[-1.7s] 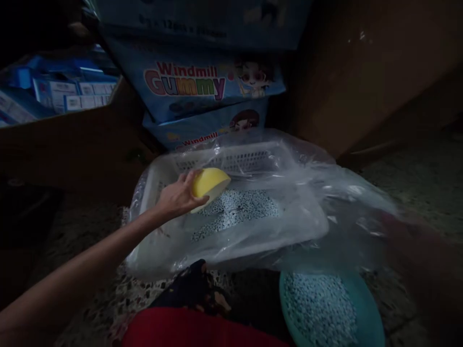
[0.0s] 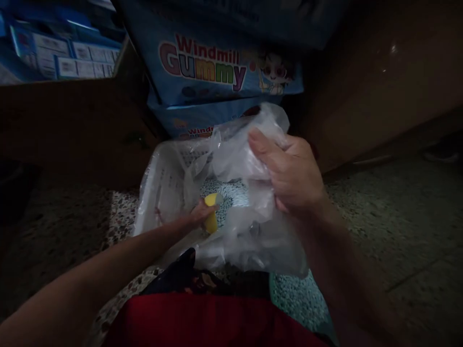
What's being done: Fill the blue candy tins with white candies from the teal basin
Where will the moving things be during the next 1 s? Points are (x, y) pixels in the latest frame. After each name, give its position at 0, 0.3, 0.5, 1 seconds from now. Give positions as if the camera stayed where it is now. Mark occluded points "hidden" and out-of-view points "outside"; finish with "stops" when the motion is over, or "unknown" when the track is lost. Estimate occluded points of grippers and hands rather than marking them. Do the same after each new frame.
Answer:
yellow scoop bowl: (212, 212) (218, 208) (220, 206) (229, 200)
large clear plastic bag: (231, 193) (246, 176) (288, 168) (245, 184)

